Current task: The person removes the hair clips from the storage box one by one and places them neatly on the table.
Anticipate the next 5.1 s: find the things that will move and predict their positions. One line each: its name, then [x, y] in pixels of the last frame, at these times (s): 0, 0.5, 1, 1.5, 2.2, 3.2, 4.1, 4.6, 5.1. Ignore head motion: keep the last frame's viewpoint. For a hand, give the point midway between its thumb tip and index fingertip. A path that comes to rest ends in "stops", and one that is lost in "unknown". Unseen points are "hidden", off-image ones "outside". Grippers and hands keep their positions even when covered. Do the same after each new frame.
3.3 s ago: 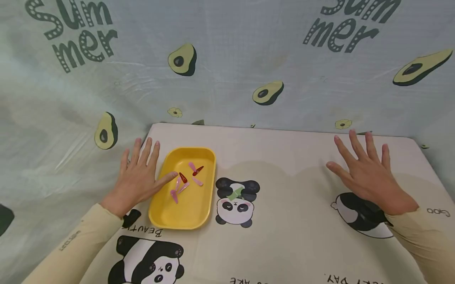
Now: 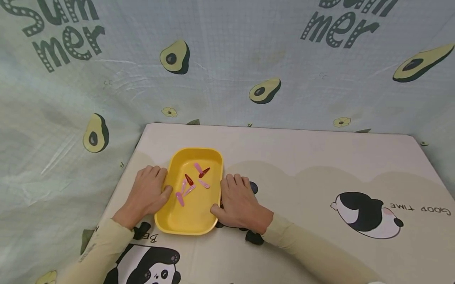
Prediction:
yellow plastic storage box: [190, 191] [199, 192] [210, 193] [220, 195] [231, 197] [243, 200] [257, 200] stops
pink hair clip: [205, 184] [212, 185] [222, 186] [232, 188] [241, 189] [251, 190] [264, 192] stops
red hair clip: [189, 180] [197, 180] [207, 182] [215, 183] [225, 185] [234, 185] [246, 186] stops
left hand: [163, 182] [171, 182] [182, 184] [191, 186] [201, 189] [211, 191] [224, 191] stops
right hand: [218, 200] [228, 200] [239, 202] [249, 203] [259, 205] [271, 207] [283, 208] [282, 201] [279, 176]

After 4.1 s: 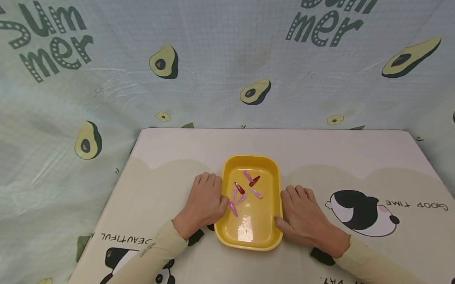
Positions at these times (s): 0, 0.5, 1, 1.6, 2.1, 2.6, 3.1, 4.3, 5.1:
right hand: [277, 209] [275, 201] [271, 177] [257, 173] [246, 176] [245, 182] [247, 190] [247, 193] [243, 193]

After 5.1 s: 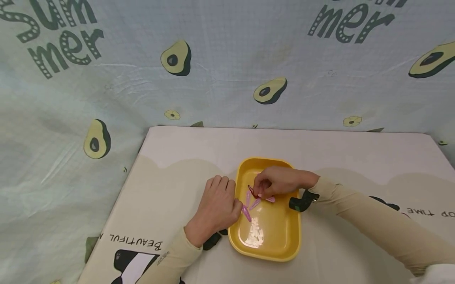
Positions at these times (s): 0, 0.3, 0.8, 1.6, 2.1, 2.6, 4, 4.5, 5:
pink hair clip: [269, 199] [266, 198] [264, 196] [264, 195] [264, 194] [267, 190] [280, 172] [287, 169] [297, 167]
right hand: [256, 196] [255, 195] [253, 194] [253, 191] [254, 187] [258, 184] [274, 165] [281, 161] [292, 160]

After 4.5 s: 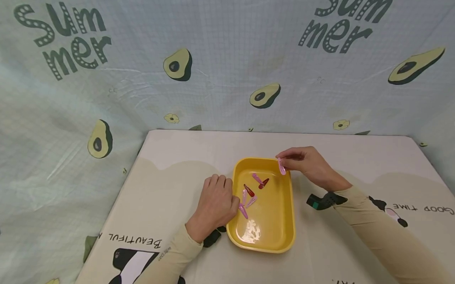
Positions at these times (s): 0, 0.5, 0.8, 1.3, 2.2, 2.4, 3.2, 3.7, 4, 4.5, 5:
pink hair clip: [282, 166] [291, 165] [297, 165] [305, 167] [311, 175] stops
right hand: [275, 160] [285, 159] [292, 159] [302, 160] [307, 169] stops

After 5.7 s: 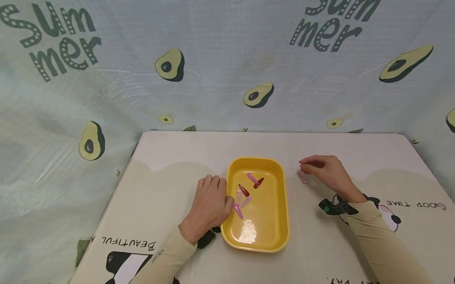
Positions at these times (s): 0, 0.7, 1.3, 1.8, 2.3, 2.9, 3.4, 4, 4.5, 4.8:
right hand: [298, 166] [283, 162] [268, 164] [256, 167] [243, 171] [237, 179] [238, 184] [237, 188] stops

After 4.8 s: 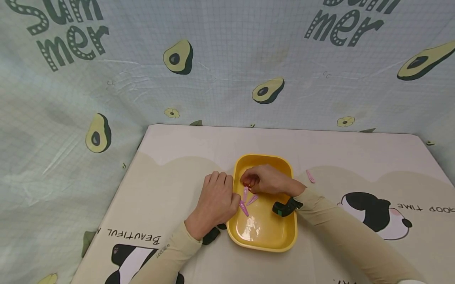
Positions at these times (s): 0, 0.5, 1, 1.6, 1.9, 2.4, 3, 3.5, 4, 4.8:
red hair clip: [249, 186] [249, 186] [249, 186] [249, 187] [249, 187] [248, 188] [247, 186] [247, 184] [249, 181] [256, 178]
right hand: [244, 187] [243, 187] [244, 187] [245, 189] [245, 190] [243, 187] [242, 183] [241, 181] [245, 177] [252, 174]

